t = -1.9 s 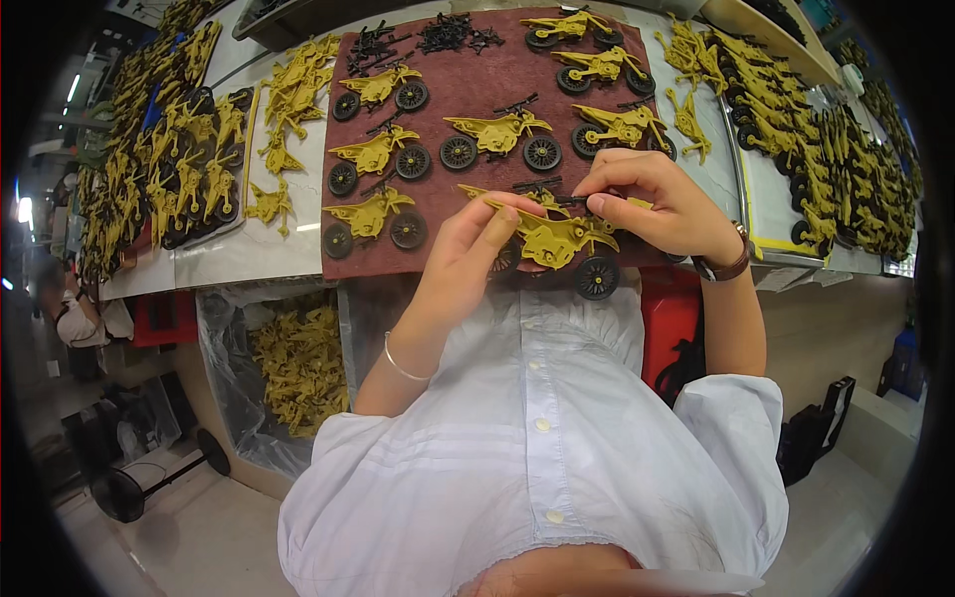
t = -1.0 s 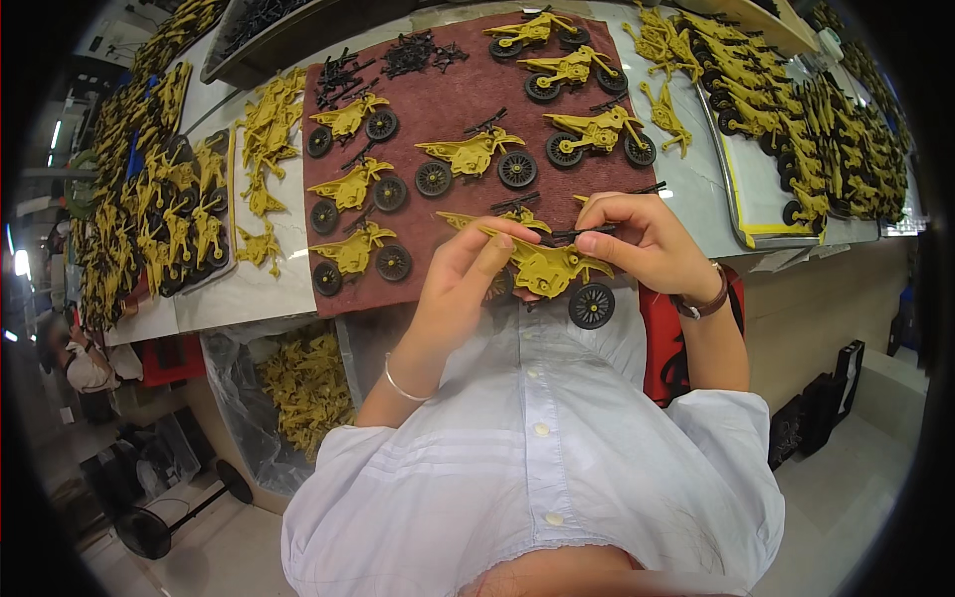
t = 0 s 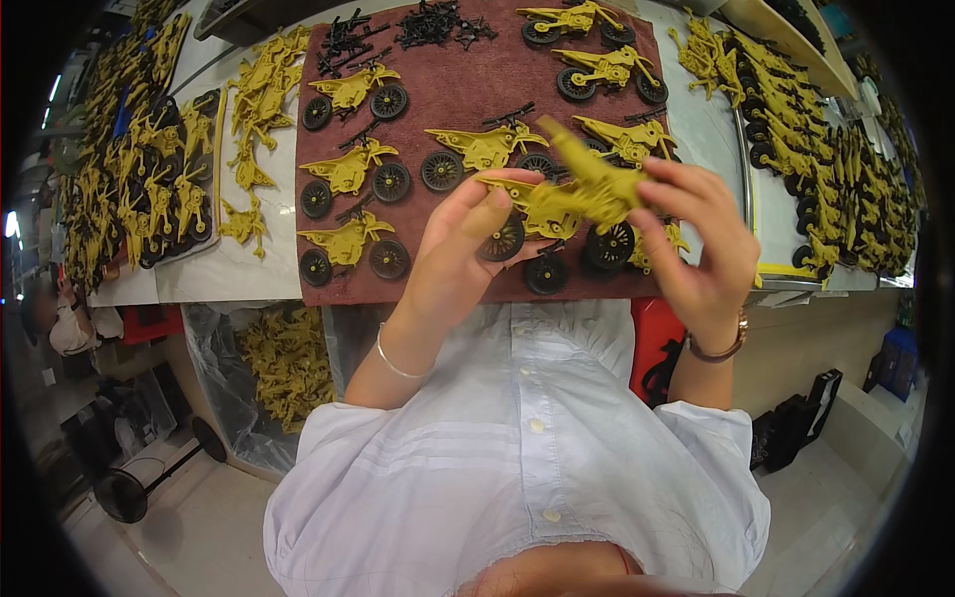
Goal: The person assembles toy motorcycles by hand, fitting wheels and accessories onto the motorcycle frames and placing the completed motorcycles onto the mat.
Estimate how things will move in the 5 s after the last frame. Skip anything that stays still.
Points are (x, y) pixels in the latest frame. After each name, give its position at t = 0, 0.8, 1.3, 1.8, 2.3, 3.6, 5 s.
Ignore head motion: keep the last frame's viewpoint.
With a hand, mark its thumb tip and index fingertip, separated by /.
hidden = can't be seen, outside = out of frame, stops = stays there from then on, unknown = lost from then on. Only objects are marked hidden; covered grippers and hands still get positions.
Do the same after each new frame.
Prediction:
yellow toy motorcycle: (549, 213) (550, 216) (565, 239) (575, 217) (589, 228) (583, 241) (559, 262)
yellow motorcycle body half: (597, 190) (551, 220) (564, 243) (572, 220) (584, 231) (579, 243) (559, 266)
left hand: (489, 185)/(534, 179) (531, 207)/(541, 190) (550, 243)/(555, 206) (537, 233)/(538, 187) (547, 264)/(546, 250) (550, 248)/(544, 209) (541, 288)/(544, 238)
right hand: (646, 218)/(652, 186) (597, 235)/(599, 209) (606, 244)/(600, 207) (619, 224)/(615, 190) (579, 254)/(581, 228) (571, 269)/(583, 235) (565, 285)/(572, 244)

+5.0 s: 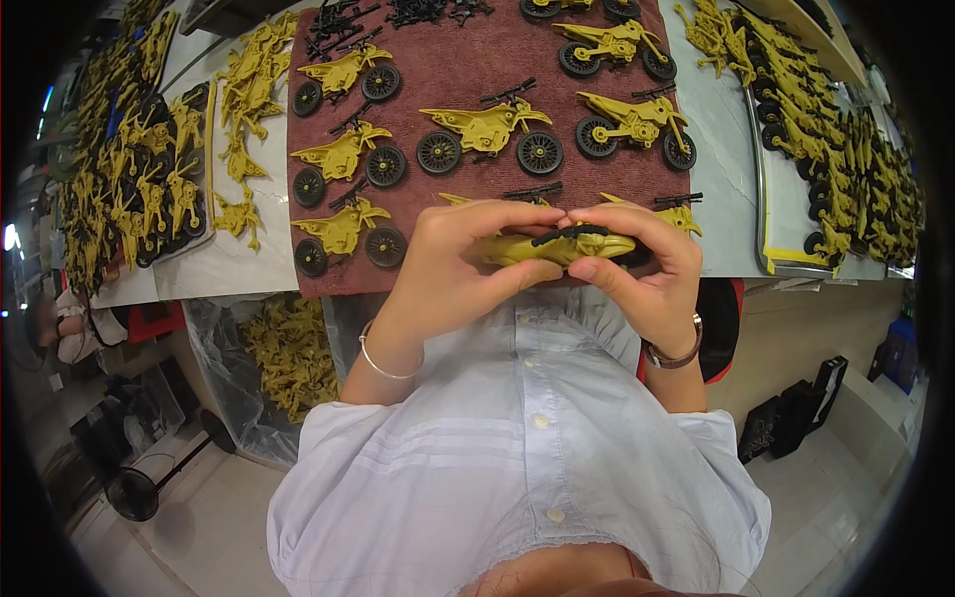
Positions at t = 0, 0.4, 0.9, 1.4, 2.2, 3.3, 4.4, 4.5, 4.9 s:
yellow toy motorcycle: (564, 246) (558, 237) (567, 231) (503, 153) (521, 188) (531, 238) (531, 249) (530, 248) (411, 13)
yellow motorcycle body half: (564, 252) (557, 244) (566, 239) (505, 166) (526, 194) (532, 245) (534, 255) (532, 254) (410, 17)
yellow motorcycle body half: hidden hidden hidden (715, 39) (714, 124) stops
left hand: (545, 275)/(548, 221) (556, 274)/(557, 213) (549, 264)/(563, 212) (447, 140)/(509, 128) (523, 225)/(534, 155) (559, 277)/(543, 206) (570, 282)/(563, 227) (567, 273)/(557, 220) (443, 32)/outside
right hand: (571, 271)/(578, 227) (585, 272)/(598, 210) (588, 274)/(595, 200) (725, 65)/(734, 44) (715, 172)/(717, 153) (558, 264)/(577, 233) (610, 251)/(621, 231) (613, 246)/(627, 220) (728, 160)/(734, 135)

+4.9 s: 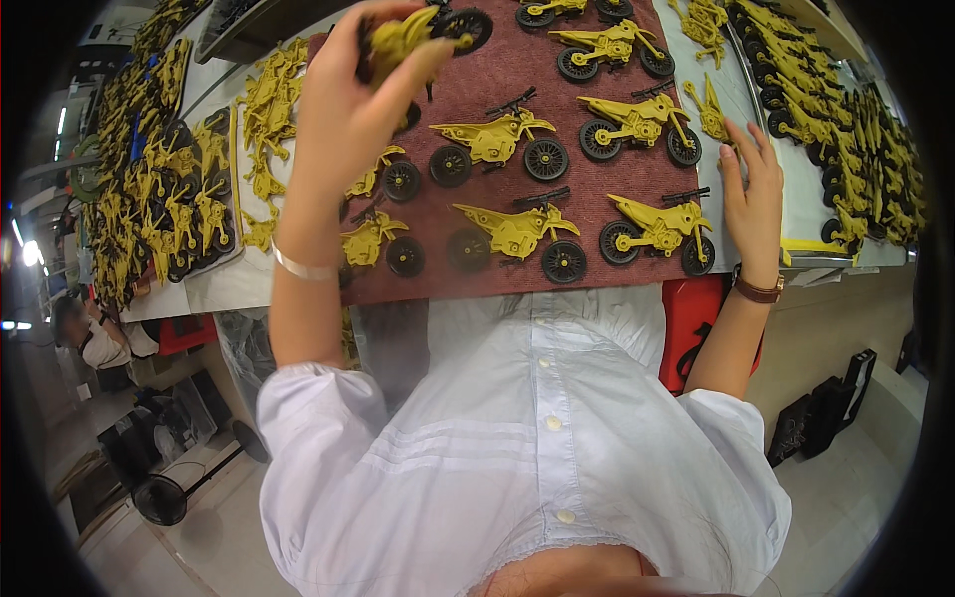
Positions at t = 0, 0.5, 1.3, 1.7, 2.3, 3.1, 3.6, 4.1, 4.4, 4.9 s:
yellow toy motorcycle: (403, 40) (483, 47) (473, 56) stops
yellow toy motorcycle: (494, 140) (494, 140) (507, 135) (496, 130) (549, 198) (563, 206) (576, 219) (591, 191) (592, 192) (599, 206)
yellow motorcycle body half: (403, 43) (483, 47) (473, 56) stops
yellow motorcycle body half: (712, 118) (715, 140) (731, 147) (719, 150) (531, 200) (541, 212) (550, 226) (572, 197) (571, 197) (578, 211)
left hand: (433, 55)/(426, 24) (513, 57)/(504, 0) (460, 115)/(461, 111) (439, 98)/(471, 93) (467, 157)/(517, 149) (540, 209)/(538, 172) (556, 224)/(555, 188) (552, 223)/(551, 183) (544, 218)/(542, 184) (555, 244)/(540, 191)
right hand: (732, 150)/(735, 124) (730, 163)/(736, 148) (749, 180)/(761, 169) (735, 179)/(759, 169) (609, 220)/(619, 188) (613, 234)/(671, 175) (601, 229)/(602, 191) (628, 206)/(625, 178) (611, 219)/(618, 199) (587, 238)/(591, 194)

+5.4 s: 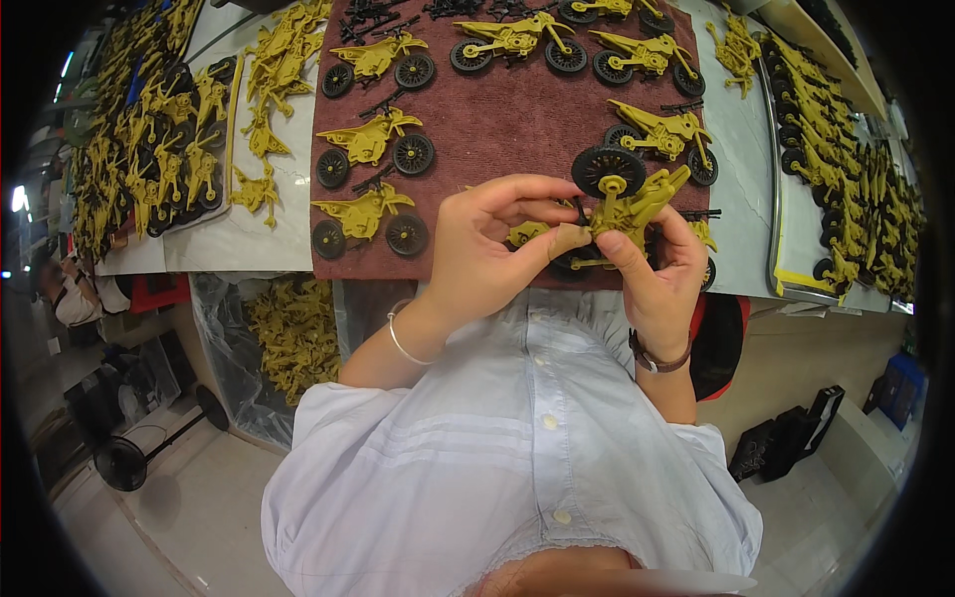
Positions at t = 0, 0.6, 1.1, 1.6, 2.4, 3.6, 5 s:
yellow toy motorcycle: (624, 218) (595, 227) (589, 234) (590, 236) (588, 243) (513, 113) (513, 113)
yellow motorcycle body half: (622, 221) (595, 231) (589, 240) (589, 245) (588, 252) (513, 113) (513, 113)
yellow motorcycle body half: hidden hidden hidden hidden hidden (739, 65) (733, 157)
left hand: (573, 240)/(571, 187) (584, 224)/(578, 174) (568, 239)/(561, 190) (579, 270)/(589, 212) (587, 283)/(593, 222) (494, 230)/(514, 195) (502, 201)/(521, 201)
right hand: (603, 241)/(614, 213) (590, 250)/(607, 211) (612, 261)/(651, 173) (609, 273)/(631, 218) (617, 280)/(628, 229) (740, 69)/(751, 55) (740, 180)/(753, 183)

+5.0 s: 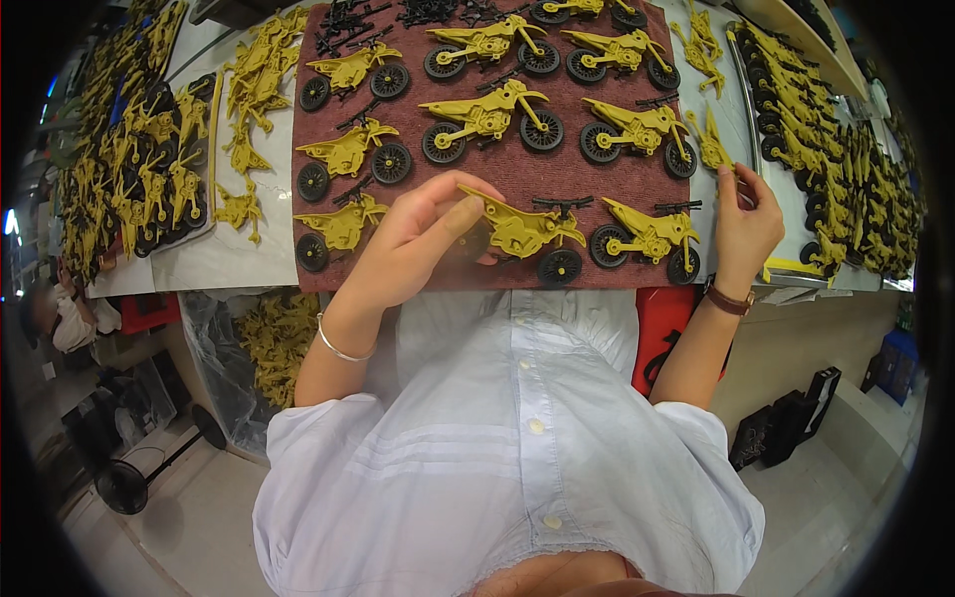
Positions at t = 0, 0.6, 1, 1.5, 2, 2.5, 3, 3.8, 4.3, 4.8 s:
yellow toy motorcycle: (518, 231) (531, 230) (539, 223) (544, 217) (549, 224) (553, 234) (582, 201) (588, 214) (587, 217) (597, 237)
yellow motorcycle body half: (712, 148) (550, 220) (546, 224) (546, 220) (550, 227) (554, 237) (582, 203) (586, 217) (585, 220) (595, 239)
left hand: (480, 205)/(499, 204) (485, 201)/(516, 201) (473, 182)/(519, 189) (520, 219)/(516, 188) (518, 229)/(524, 193) (521, 250)/(530, 208) (541, 235)/(538, 176) (542, 242)/(547, 232) (539, 234)/(548, 230) (550, 262)/(550, 238)
right hand: (720, 170)/(733, 173) (596, 245)/(611, 216) (586, 247)/(600, 219) (580, 239)/(604, 204) (597, 235)/(634, 187) (599, 245)/(638, 175) (595, 232)/(616, 164) (579, 248)/(585, 208) (570, 243)/(582, 204) (574, 266)/(596, 217)

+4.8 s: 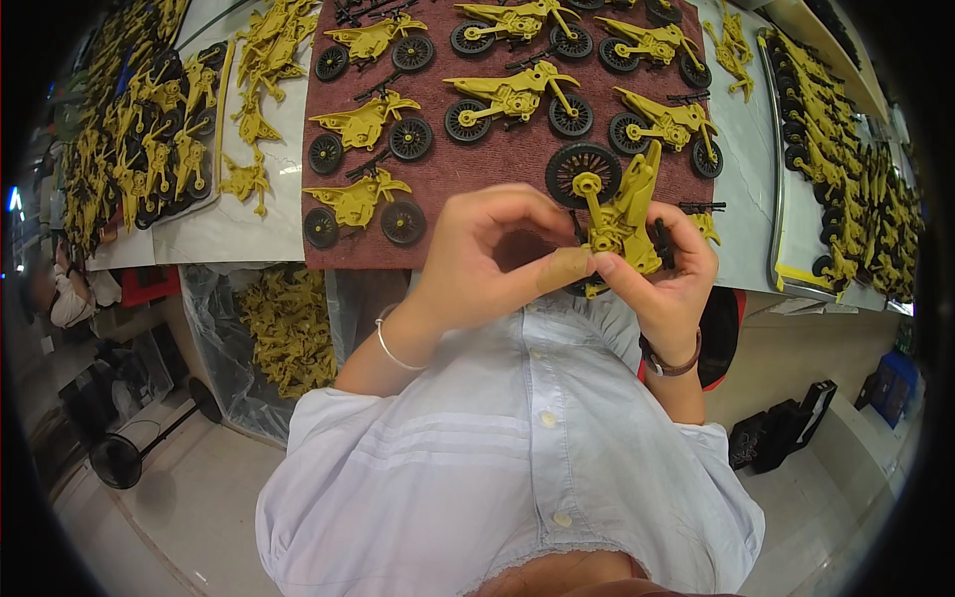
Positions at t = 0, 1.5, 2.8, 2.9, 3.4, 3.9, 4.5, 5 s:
yellow toy motorcycle: (624, 231) (613, 285) (587, 235) (578, 217) (578, 245) (583, 250) (564, 225) (527, 205)
yellow motorcycle body half: (622, 234) (617, 286) (587, 241) (576, 225) (577, 253) (582, 257) (565, 233) (527, 205)
left hand: (576, 255)/(577, 229) (602, 296)/(616, 260) (560, 260)/(567, 219) (560, 250)/(555, 179) (582, 284)/(580, 218) (585, 295)/(589, 227) (563, 265)/(564, 189) (530, 227)/(543, 151)
right hand: (598, 259)/(623, 211) (612, 306)/(633, 262) (587, 265)/(622, 195) (606, 263)/(640, 188) (601, 277)/(628, 212) (615, 277)/(634, 225) (715, 205)/(764, 111) (735, 90)/(742, 87)

